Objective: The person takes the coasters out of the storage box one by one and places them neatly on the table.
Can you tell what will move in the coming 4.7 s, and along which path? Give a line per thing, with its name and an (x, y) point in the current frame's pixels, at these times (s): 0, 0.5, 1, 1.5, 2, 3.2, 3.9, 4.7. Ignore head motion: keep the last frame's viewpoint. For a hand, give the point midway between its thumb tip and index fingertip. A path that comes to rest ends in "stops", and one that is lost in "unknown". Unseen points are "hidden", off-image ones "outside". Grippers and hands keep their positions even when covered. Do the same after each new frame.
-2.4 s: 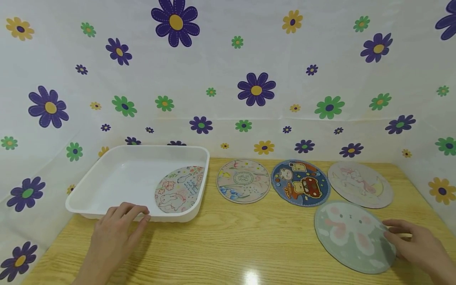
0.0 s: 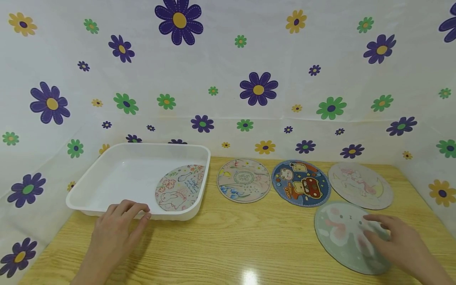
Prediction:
right hand: (347, 218) (342, 216) (335, 213) (326, 210) (319, 207) (306, 206) (300, 204) (292, 204)

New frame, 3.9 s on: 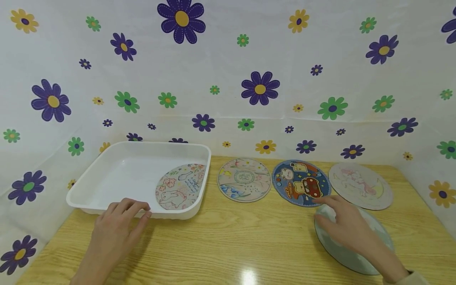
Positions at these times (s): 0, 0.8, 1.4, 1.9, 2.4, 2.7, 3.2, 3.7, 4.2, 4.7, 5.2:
right hand: (301, 204) (293, 204) (285, 201) (277, 199) (271, 199) (269, 200) (265, 200) (261, 199) (257, 199) (252, 198) (247, 196)

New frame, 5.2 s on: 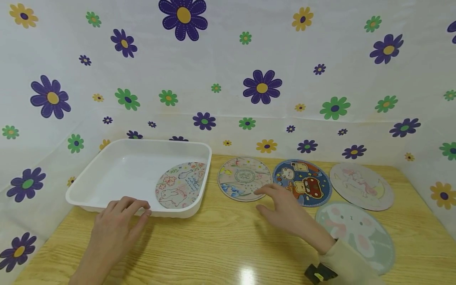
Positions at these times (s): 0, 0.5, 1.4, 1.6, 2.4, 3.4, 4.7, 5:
right hand: (247, 196) (240, 195) (224, 193) (219, 193) (205, 190) (180, 187) (179, 200) (180, 199)

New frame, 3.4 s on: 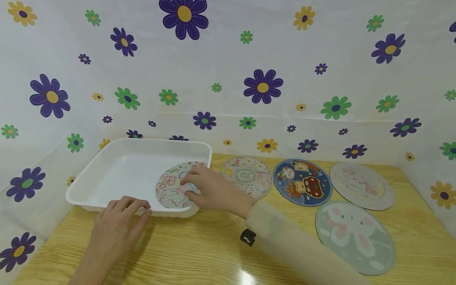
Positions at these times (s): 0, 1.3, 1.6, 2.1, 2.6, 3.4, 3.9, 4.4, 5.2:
white floral rabbit coaster: (181, 184) (181, 185) (181, 185) (181, 185) (181, 181) (178, 172) (176, 171) (183, 172) (185, 173)
right hand: (180, 187) (180, 199) (180, 199) (178, 200) (174, 192) (170, 177) (164, 180) (180, 162) (192, 157)

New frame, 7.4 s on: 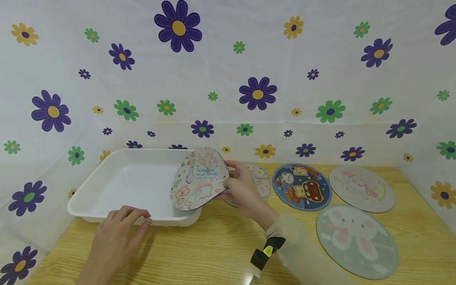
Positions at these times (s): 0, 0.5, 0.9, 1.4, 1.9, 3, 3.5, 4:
white floral rabbit coaster: (200, 178) (208, 183) (213, 185) (221, 188) (227, 191) (241, 201) (248, 207) (254, 216)
right hand: (216, 171) (225, 173) (230, 174) (237, 176) (244, 177) (258, 185) (262, 190) (267, 196)

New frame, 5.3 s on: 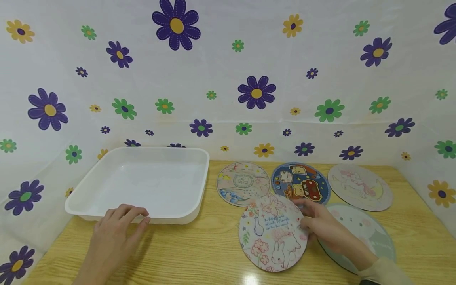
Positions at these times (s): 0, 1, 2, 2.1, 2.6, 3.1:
white floral rabbit coaster: (274, 233) (278, 239) (281, 239) stops
right hand: (283, 208) (289, 215) (296, 218) (296, 219) stops

